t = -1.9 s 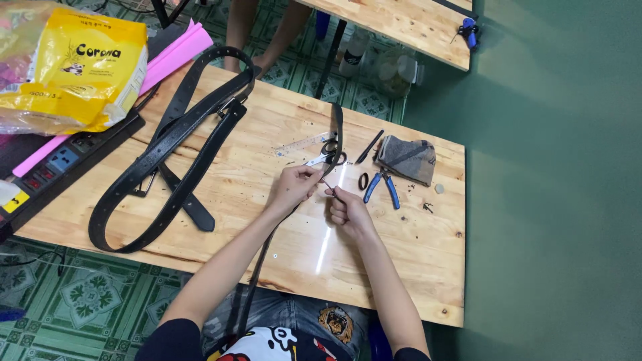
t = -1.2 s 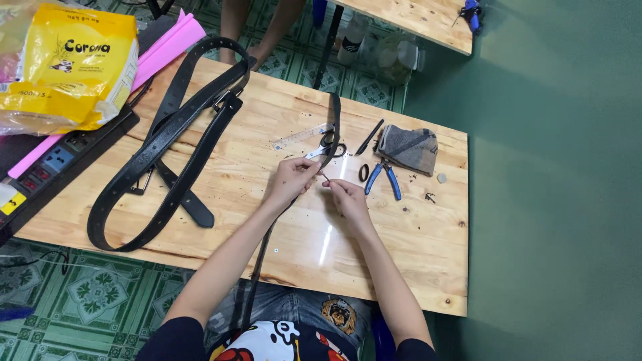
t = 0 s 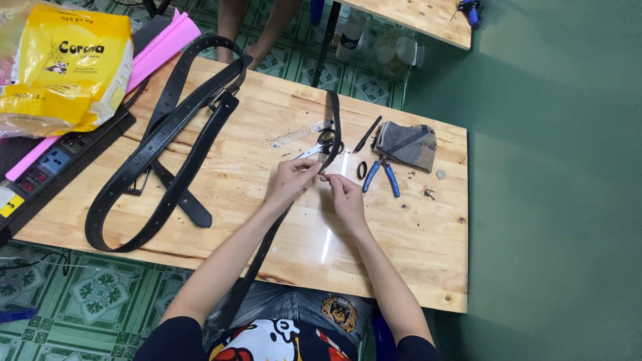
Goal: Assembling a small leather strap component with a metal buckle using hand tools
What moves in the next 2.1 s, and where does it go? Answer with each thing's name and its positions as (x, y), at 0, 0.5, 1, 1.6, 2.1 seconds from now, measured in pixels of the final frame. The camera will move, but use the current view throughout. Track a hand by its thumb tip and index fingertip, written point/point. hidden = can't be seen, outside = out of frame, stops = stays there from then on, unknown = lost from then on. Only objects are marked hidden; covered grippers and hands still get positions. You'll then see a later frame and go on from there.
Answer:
small thin screwdriver: (329, 179) (330, 185) (341, 187) (342, 187) (350, 180)
left hand: (318, 165)/(320, 165) (317, 164)/(319, 164) (328, 175)/(330, 170) (324, 168)/(321, 167) (311, 152)/(314, 162)
right hand: (331, 178)/(324, 174) (326, 184)/(321, 181) (332, 180)/(328, 178) (332, 179)/(333, 178) (340, 175)/(343, 165)

